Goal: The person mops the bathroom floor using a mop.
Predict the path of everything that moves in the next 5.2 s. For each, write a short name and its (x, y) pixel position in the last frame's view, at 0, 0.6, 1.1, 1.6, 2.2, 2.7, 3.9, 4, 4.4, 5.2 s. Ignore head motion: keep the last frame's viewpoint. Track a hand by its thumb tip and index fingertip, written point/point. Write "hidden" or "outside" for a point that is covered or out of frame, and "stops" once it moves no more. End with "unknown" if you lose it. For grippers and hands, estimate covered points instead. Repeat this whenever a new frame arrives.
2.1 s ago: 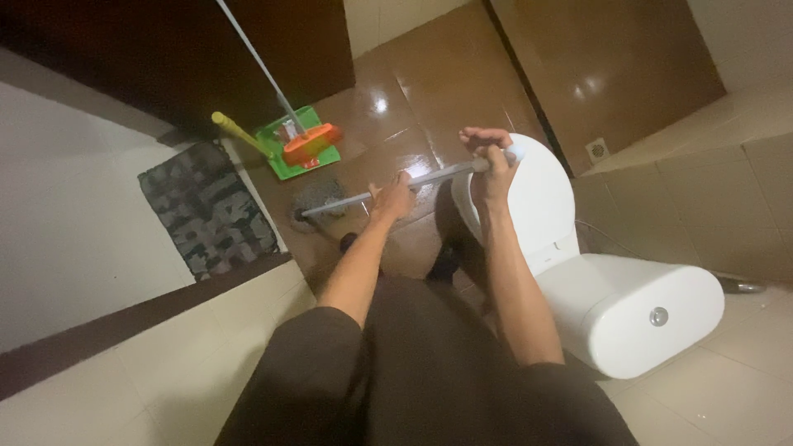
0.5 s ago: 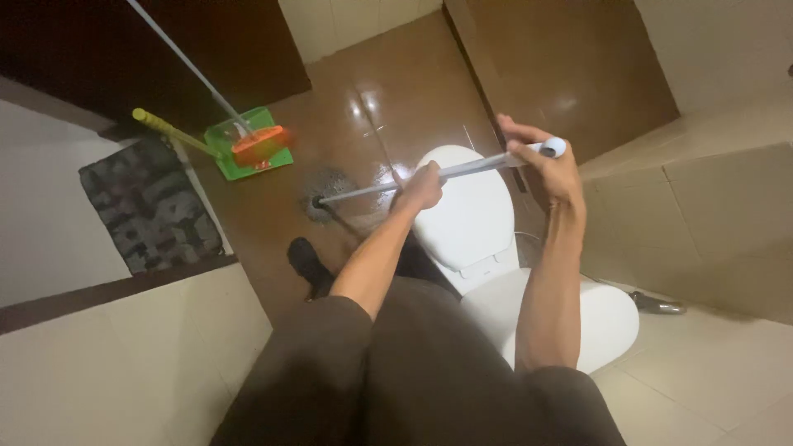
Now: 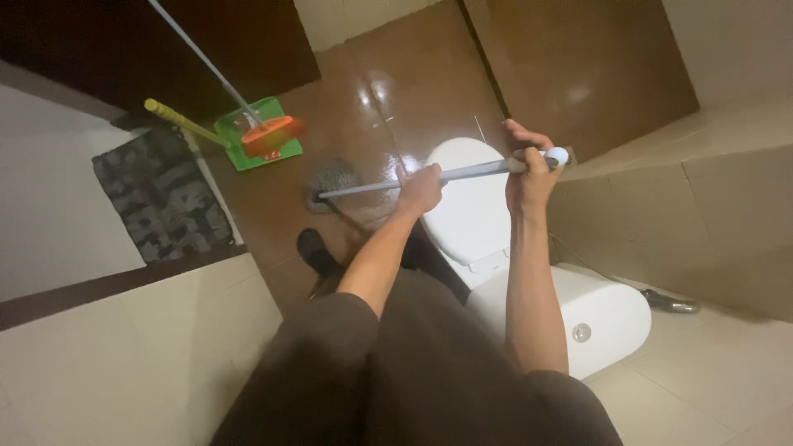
gray mop with long handle: (392, 185) (360, 183) (351, 183) (352, 187) (391, 185) (406, 184) (361, 194) (357, 194) (356, 197) (395, 193)
left hand: (441, 182)/(436, 179) (414, 184)/(408, 181) (395, 184)/(396, 171) (396, 192)/(396, 178) (441, 181)/(440, 170) (456, 181)/(453, 176) (400, 189)/(404, 183) (398, 190)/(400, 183) (397, 199)/(399, 187) (437, 195)/(440, 175)
right hand: (524, 154)/(518, 138) (484, 159)/(478, 154) (474, 159)/(468, 150) (473, 159)/(465, 155) (526, 148)/(518, 144) (546, 149)/(539, 144) (482, 155)/(476, 154) (480, 156)/(473, 154) (478, 161)/(473, 162) (533, 154)/(527, 149)

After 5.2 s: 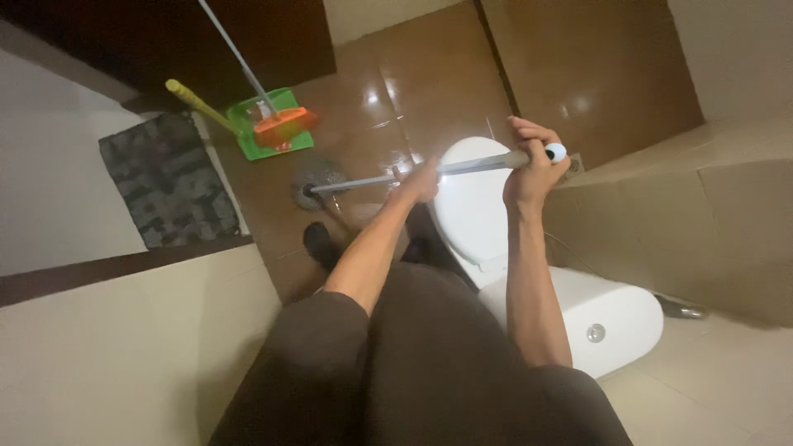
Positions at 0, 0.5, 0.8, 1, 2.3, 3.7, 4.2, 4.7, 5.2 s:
gray mop with long handle: (389, 178) (411, 181) (408, 182) (403, 179) (366, 173) (407, 170) (394, 173) (371, 176) (365, 180)
left hand: (432, 183)/(435, 164) (459, 176)/(457, 167) (454, 175)/(454, 154) (448, 175)/(446, 159) (405, 176)/(406, 165) (452, 172)/(455, 168) (440, 178)/(442, 168) (414, 177)/(417, 168) (401, 183)/(409, 173)
right hand: (528, 138)/(522, 133) (546, 135)/(541, 120) (534, 138)/(529, 127) (527, 139)/(522, 130) (482, 159)/(480, 142) (544, 142)/(549, 120) (528, 155)/(531, 134) (497, 154)/(497, 135) (489, 157)/(488, 137)

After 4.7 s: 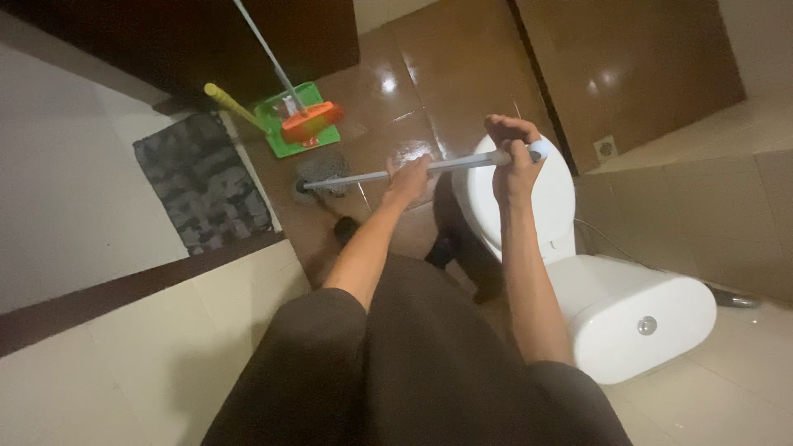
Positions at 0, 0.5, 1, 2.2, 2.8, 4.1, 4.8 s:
gray mop with long handle: (379, 175) (374, 180) (378, 173) (430, 175) (425, 176) (360, 165) (367, 181)
left hand: (426, 173)/(428, 163) (412, 179)/(421, 169) (419, 175)/(426, 165) (473, 176)/(477, 165) (468, 173)/(473, 163) (413, 171)/(424, 160) (419, 192)/(426, 171)
right hand: (507, 145)/(505, 125) (499, 149)/(496, 128) (510, 139)/(500, 125) (575, 137)/(569, 129) (565, 133)/(561, 121) (500, 170)/(500, 155) (500, 169)/(494, 165)

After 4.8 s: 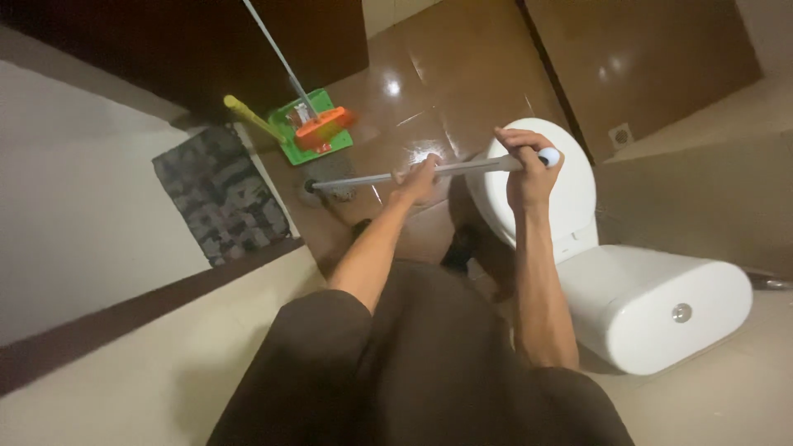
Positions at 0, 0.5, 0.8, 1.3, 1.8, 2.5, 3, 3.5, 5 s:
gray mop with long handle: (385, 178) (423, 174) (444, 172) (444, 172) (417, 173) (403, 185) (415, 179) (443, 170) (409, 175)
left hand: (435, 185)/(440, 164) (470, 171)/(475, 157) (493, 164)/(493, 152) (484, 164)/(487, 158) (457, 170)/(461, 153) (442, 178)/(442, 172) (454, 174)/(457, 163) (489, 160)/(486, 154) (454, 168)/(451, 162)
right hand: (515, 147)/(508, 144) (565, 126)/(557, 124) (591, 114)/(580, 108) (589, 119)/(581, 113) (550, 121)/(543, 112) (526, 128)/(522, 118) (548, 131)/(539, 118) (589, 112)/(581, 89) (533, 139)/(531, 125)

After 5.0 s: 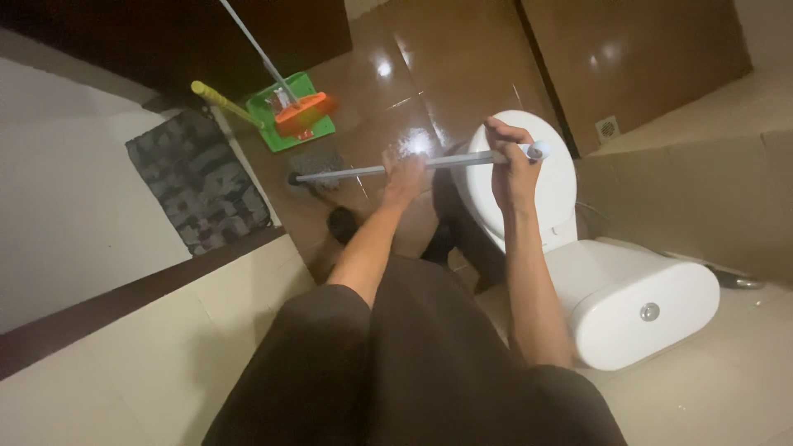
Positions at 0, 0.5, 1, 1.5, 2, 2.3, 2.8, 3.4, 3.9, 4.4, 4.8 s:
gray mop with long handle: (374, 170) (368, 172) (396, 167) (421, 160) (416, 159) (404, 163) (381, 168) (368, 174) (382, 176) (428, 167) (458, 158)
left hand: (425, 165)/(423, 157) (420, 174)/(416, 162) (446, 169)/(449, 158) (468, 163)/(470, 156) (462, 161)/(466, 154) (445, 170)/(454, 158) (423, 175)/(429, 140) (428, 167)/(421, 163) (431, 180)/(432, 162) (475, 171)/(474, 163) (501, 164)/(506, 158)
right hand: (502, 146)/(500, 130) (498, 152)/(489, 135) (545, 148)/(538, 130) (576, 148)/(578, 124) (577, 130)/(580, 111) (558, 141)/(556, 121) (531, 152)/(522, 129) (505, 139)/(507, 123) (516, 161)/(513, 137) (577, 149)/(580, 123) (628, 127)/(633, 110)

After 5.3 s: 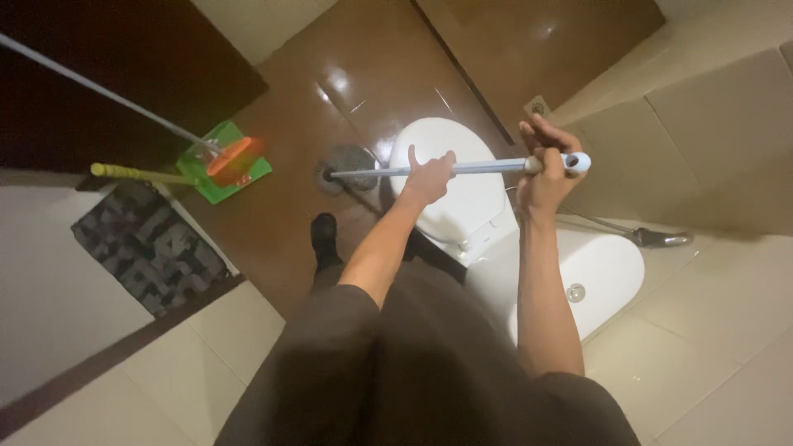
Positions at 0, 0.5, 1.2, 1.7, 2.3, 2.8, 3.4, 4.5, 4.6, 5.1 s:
gray mop with long handle: (400, 172) (367, 148) (344, 145) (378, 138) (394, 141) (385, 126) (369, 118) (382, 123) (392, 128) (423, 139)
left hand: (441, 178)/(448, 167) (408, 168)/(418, 160) (396, 158)/(399, 149) (430, 148)/(429, 140) (439, 152)/(442, 144) (435, 141)/(434, 129) (409, 141)/(418, 115) (435, 150)/(437, 135) (446, 152)/(449, 138) (477, 157)/(479, 147)
right hand: (544, 151)/(545, 131) (499, 170)/(499, 153) (470, 150)/(463, 136) (515, 138)/(509, 118) (528, 144)/(524, 131) (512, 152)/(513, 134) (491, 160)/(490, 134) (517, 154)/(526, 111) (533, 159)/(539, 112) (573, 168)/(576, 135)

